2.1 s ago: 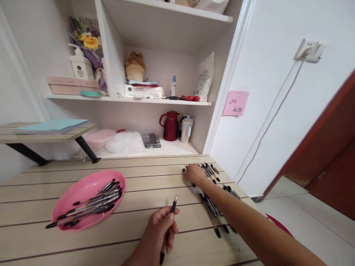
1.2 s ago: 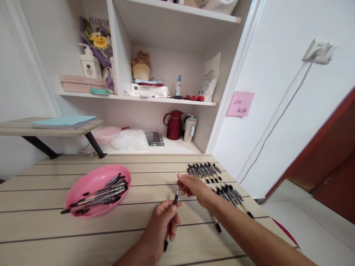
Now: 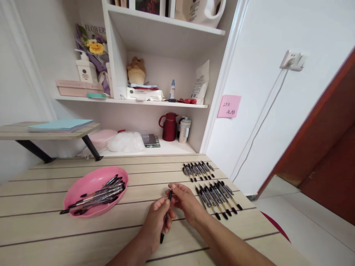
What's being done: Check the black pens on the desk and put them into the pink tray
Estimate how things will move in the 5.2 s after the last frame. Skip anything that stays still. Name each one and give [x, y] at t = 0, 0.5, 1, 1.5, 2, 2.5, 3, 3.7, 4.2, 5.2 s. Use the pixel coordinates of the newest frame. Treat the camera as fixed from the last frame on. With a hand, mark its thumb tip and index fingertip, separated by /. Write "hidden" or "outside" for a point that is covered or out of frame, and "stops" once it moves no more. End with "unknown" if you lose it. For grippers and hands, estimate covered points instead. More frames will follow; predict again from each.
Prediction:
black gel pen: [166, 216] [166, 216] [166, 216] [166, 216] [166, 216] [166, 216] [166, 216] [167, 215] [179, 184] [183, 175]
left hand: [172, 200]/[173, 206] [172, 199]/[173, 205] [172, 200]/[175, 202] [172, 201]/[176, 202] [172, 200]/[176, 203] [171, 200]/[175, 202] [171, 200]/[175, 202] [173, 201]/[174, 199] [182, 173]/[180, 178] unknown
right hand: [172, 185]/[169, 193] [170, 186]/[169, 192] [185, 171]/[186, 174] [188, 180]/[188, 180] [186, 182]/[186, 179] [189, 178]/[188, 180] [189, 178]/[189, 176] [194, 177]/[196, 180] [196, 201]/[198, 207] [198, 206]/[198, 209]

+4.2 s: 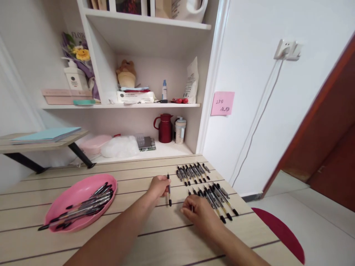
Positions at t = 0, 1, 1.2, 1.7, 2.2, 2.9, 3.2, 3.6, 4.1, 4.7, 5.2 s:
black gel pen: [169, 191] [178, 178] stops
black gel pen: hidden hidden hidden hidden hidden [80, 202] [126, 202] [166, 202] [167, 204] [158, 208] [159, 209]
clear pen cap with black clip: hidden hidden hidden hidden hidden hidden [137, 180] [170, 192] [172, 192] [188, 171] [178, 176]
right hand: [185, 210]/[187, 215] [187, 215]/[187, 218] [187, 215]/[187, 218] [186, 219]/[186, 220] [181, 229]/[181, 230] [166, 265]/[171, 258] [159, 210]/[157, 219] [173, 183]/[167, 189] [174, 181]/[169, 187] [192, 167]/[190, 167] [182, 182]/[177, 180]

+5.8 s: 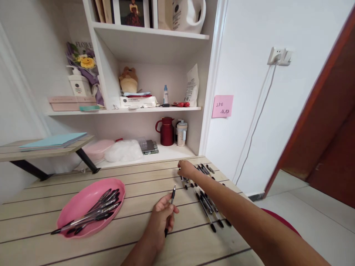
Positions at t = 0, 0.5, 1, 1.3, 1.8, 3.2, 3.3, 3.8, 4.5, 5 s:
right hand: [182, 174]/[178, 168] [178, 171]/[178, 167] [181, 174]/[181, 169] [181, 175]/[181, 171] [186, 172]/[187, 171] [176, 186]/[176, 192] [178, 184]/[175, 189] [178, 186]/[175, 191] [187, 181]/[187, 181] [185, 183]/[185, 182]

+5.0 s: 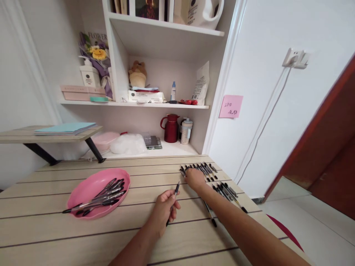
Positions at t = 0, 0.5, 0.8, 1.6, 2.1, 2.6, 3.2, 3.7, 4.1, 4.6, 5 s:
black gel pen: [173, 203] [172, 204] [172, 204] [172, 204] [172, 203] [174, 196] [180, 174] [182, 174] [182, 174] [183, 174] [181, 176]
left hand: [177, 195]/[179, 194] [177, 195]/[179, 194] [176, 195]/[179, 193] [177, 195]/[179, 194] [177, 195]/[179, 194] [178, 189]/[176, 188] [179, 170]/[177, 170] [181, 169]/[178, 169] unknown
right hand: [187, 178]/[187, 177] [187, 178]/[187, 176] [185, 177]/[186, 174] [189, 178]/[188, 178] [188, 176]/[188, 176] [202, 182]/[203, 187] [206, 185]/[206, 188] [207, 184]/[207, 188] stops

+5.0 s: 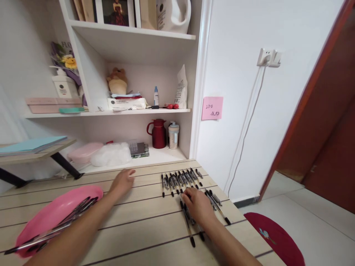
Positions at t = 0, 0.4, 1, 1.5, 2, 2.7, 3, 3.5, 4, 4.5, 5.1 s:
black gel pen: hidden [68, 219] [75, 198] [149, 237] [144, 244] [138, 231] stops
clear pen cap with black clip: hidden hidden [88, 183] [157, 208] [173, 193] [157, 182] hidden hidden hidden hidden hidden
left hand: [132, 178]/[135, 174] [75, 209]/[75, 216] [81, 197]/[84, 193] [157, 225]/[155, 231] [152, 227]/[157, 218] [143, 216]/[148, 208] stops
right hand: [185, 194]/[185, 201] [164, 213]/[166, 217] [148, 230]/[150, 235] [153, 206]/[160, 218] [173, 185]/[173, 189] [157, 183]/[158, 179] [159, 181]/[160, 177] [161, 184]/[162, 182] stops

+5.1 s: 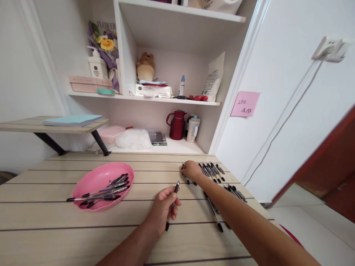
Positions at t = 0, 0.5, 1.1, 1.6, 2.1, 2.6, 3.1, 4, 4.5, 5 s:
black gel pen: [172, 205] [172, 205] [173, 209] [173, 208] [171, 204] [173, 179] [176, 176] [178, 176] [179, 173] [180, 173]
right hand: [185, 171]/[184, 170] [181, 168]/[180, 176] [181, 179]/[178, 185] [180, 180]/[178, 186] [185, 168]/[185, 171] [189, 178]/[186, 178] [187, 177]/[187, 178] [189, 179]/[192, 182] stops

